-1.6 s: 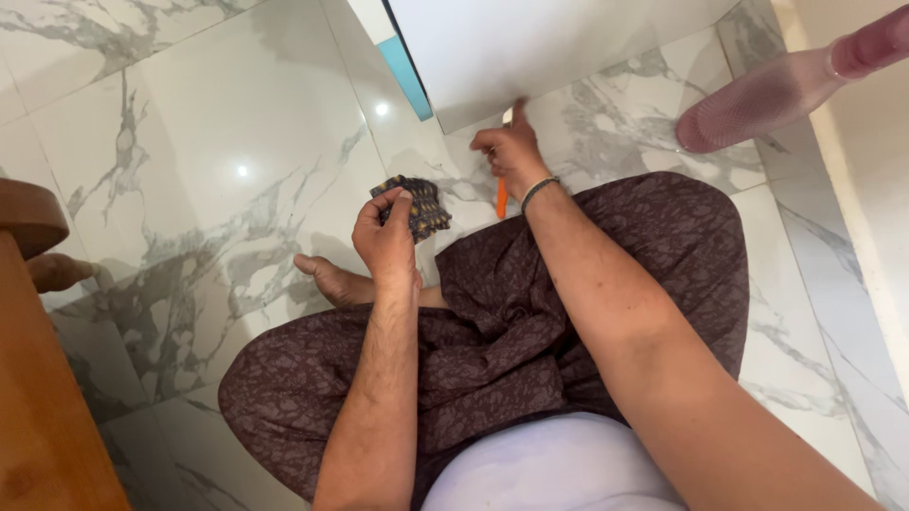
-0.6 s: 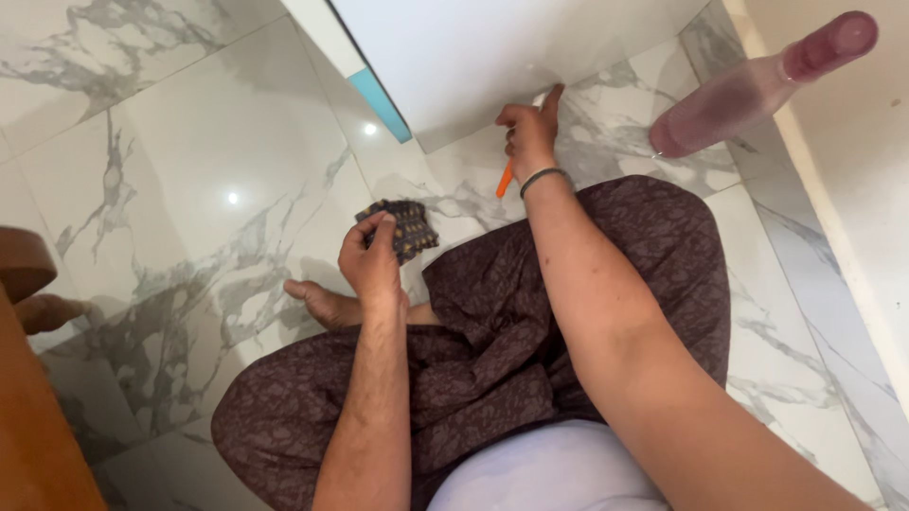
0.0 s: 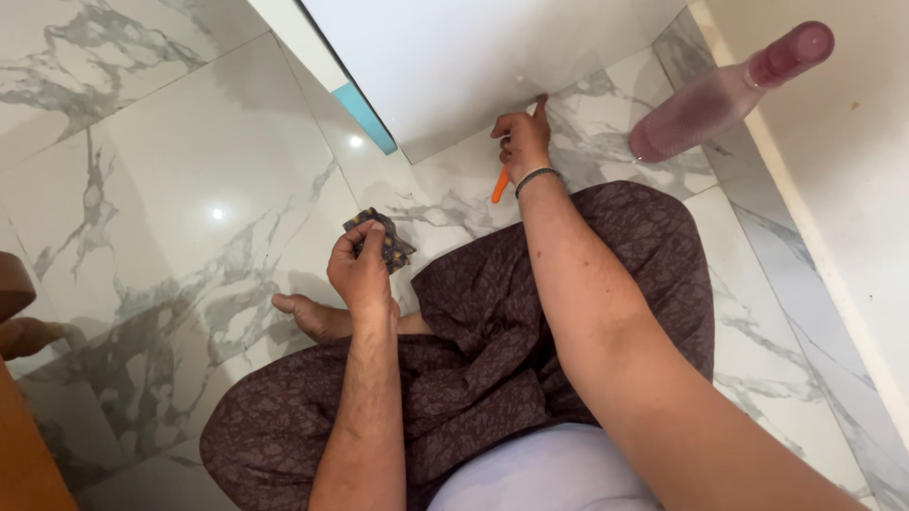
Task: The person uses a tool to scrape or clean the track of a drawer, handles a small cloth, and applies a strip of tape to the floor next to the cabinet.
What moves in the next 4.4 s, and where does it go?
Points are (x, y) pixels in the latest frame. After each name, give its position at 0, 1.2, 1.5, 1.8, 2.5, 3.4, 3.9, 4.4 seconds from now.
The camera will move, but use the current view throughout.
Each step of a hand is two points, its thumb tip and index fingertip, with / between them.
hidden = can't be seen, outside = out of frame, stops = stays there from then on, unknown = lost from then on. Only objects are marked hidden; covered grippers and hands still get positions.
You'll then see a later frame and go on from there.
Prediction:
small dark patterned cloth: (381, 238) (391, 234) (395, 233) stops
orange-handled knife: (511, 162) (464, 189) (449, 182) (431, 193) (430, 180) (440, 176) stops
right hand: (502, 130)/(533, 89) (463, 155)/(460, 156) (456, 152)/(455, 145) (442, 160)/(442, 155) (449, 151)/(449, 148) (460, 150)/(461, 146) stops

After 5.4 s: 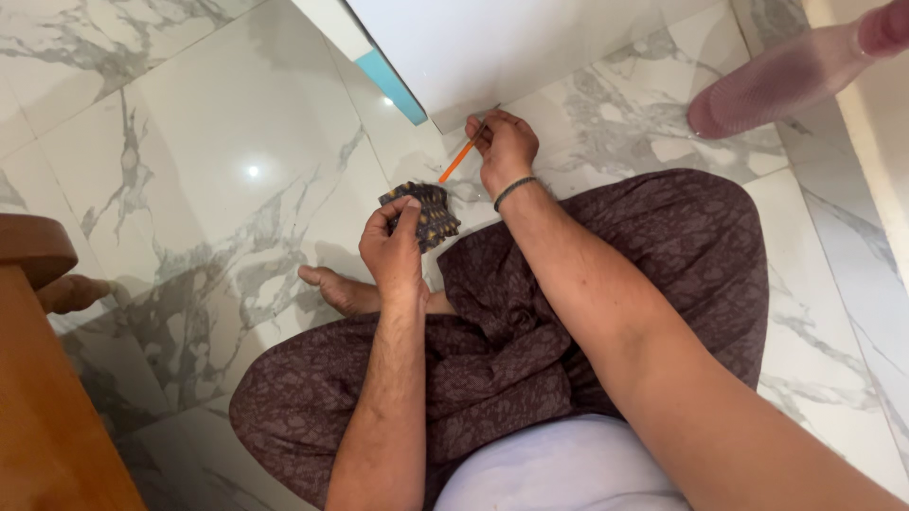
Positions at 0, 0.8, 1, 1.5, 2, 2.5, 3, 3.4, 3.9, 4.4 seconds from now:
orange-handled knife: (469, 145) (467, 146) (471, 142) (470, 142) (481, 139) (482, 139) (485, 136) (480, 141) (490, 134) (485, 134)
right hand: (490, 119)/(491, 115) (490, 119)/(490, 114) (495, 113)/(493, 109) (492, 116)/(492, 112) (505, 110)/(504, 108) (508, 108)/(508, 103) (509, 110)/(508, 104) (503, 109)/(502, 105) (516, 102)/(516, 99) (510, 104)/(511, 101)

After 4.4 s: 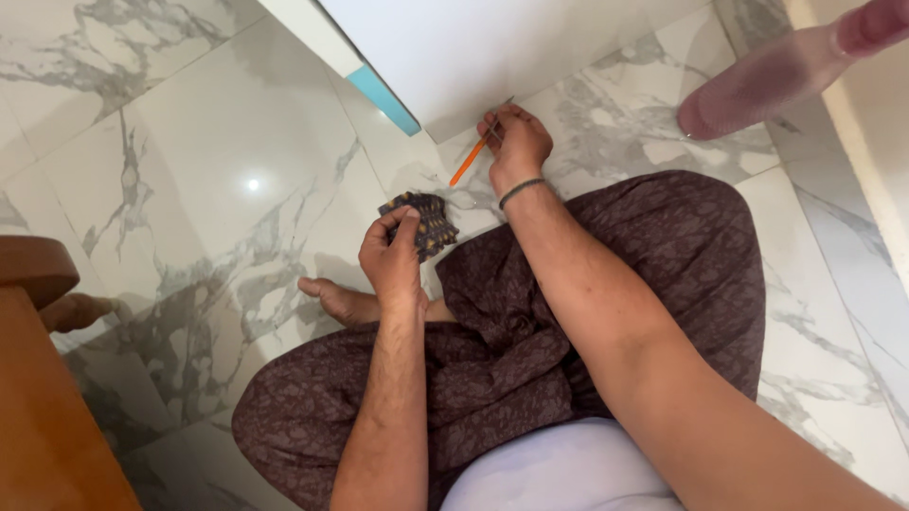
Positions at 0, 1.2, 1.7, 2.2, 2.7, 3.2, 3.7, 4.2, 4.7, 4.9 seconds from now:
orange-handled knife: (480, 143) (482, 137) (484, 139) (490, 133) (494, 131) (493, 130) (516, 120) stops
right hand: (504, 113)/(504, 110) (506, 109)/(503, 105) (508, 109)/(505, 105) (513, 103)/(510, 102) (519, 100)/(513, 96) (516, 103)/(512, 99) (537, 95)/(533, 85) (542, 89)/(539, 88) (538, 97)/(535, 92) (536, 99)/(534, 92)

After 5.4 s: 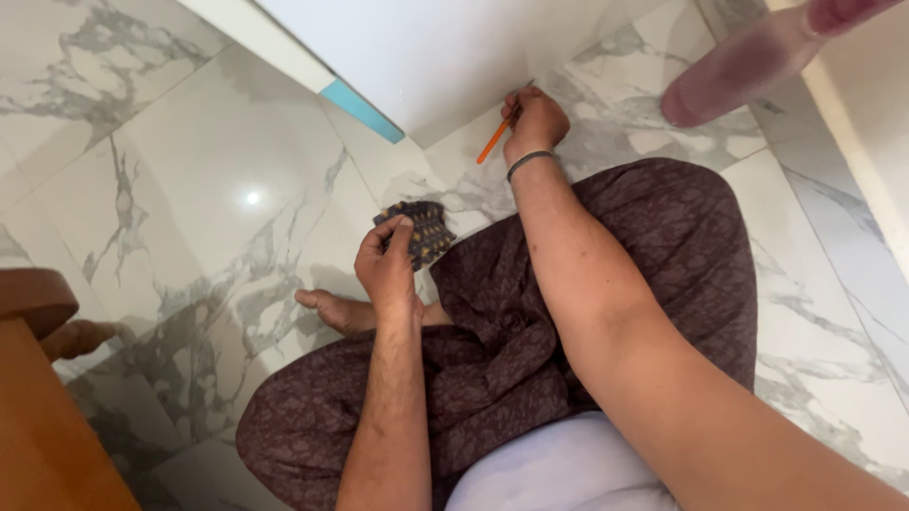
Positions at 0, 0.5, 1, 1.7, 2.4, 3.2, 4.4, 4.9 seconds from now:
orange-handled knife: (506, 124) (517, 113) (513, 112) (507, 121) (514, 116) (529, 106) (545, 85) (560, 72)
right hand: (525, 93)/(525, 88) (538, 81)/(535, 76) (537, 81)/(537, 72) (526, 89)/(528, 79) (532, 89)/(534, 79) (555, 66)/(552, 58) (572, 53)/(575, 42) (587, 42)/(588, 28)

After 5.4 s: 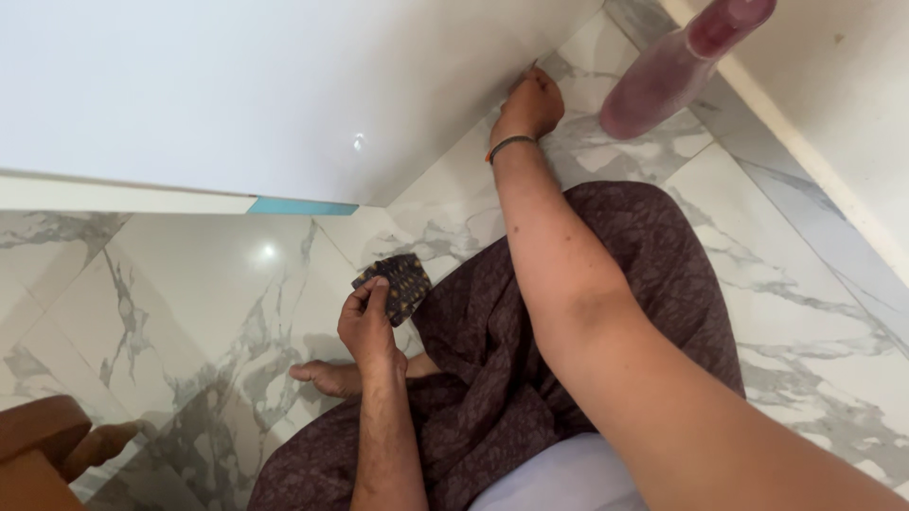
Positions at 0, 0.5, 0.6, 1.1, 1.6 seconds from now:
small dark patterned cloth: (395, 285) (387, 285) (373, 284) stops
orange-handled knife: (511, 111) (525, 91) (524, 92) (526, 90) (537, 78)
left hand: (380, 281)/(377, 279) (366, 283)/(365, 281) (358, 283)/(358, 281) stops
right hand: (530, 76)/(526, 67) (546, 57)/(544, 48) (548, 54)/(543, 50) (545, 61)/(543, 52) (561, 45)/(558, 38)

